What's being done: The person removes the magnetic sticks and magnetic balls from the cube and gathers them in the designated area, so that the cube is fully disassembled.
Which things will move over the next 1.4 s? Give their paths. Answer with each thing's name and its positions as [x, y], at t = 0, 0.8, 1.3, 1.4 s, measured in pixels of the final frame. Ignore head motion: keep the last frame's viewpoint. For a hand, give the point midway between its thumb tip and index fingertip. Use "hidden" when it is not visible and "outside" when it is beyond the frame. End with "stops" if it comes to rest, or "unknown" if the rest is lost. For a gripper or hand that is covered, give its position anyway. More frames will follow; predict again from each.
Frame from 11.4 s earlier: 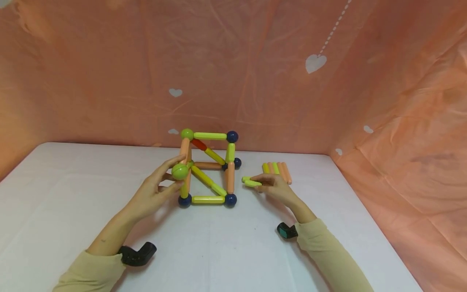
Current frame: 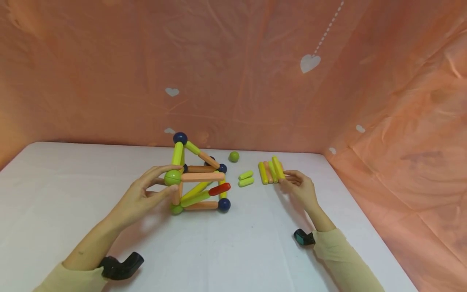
long yellow magnetic stick: [279, 168] [288, 170] [284, 164] [284, 164]
right hand: [279, 177] [291, 176] [275, 170] [267, 170]

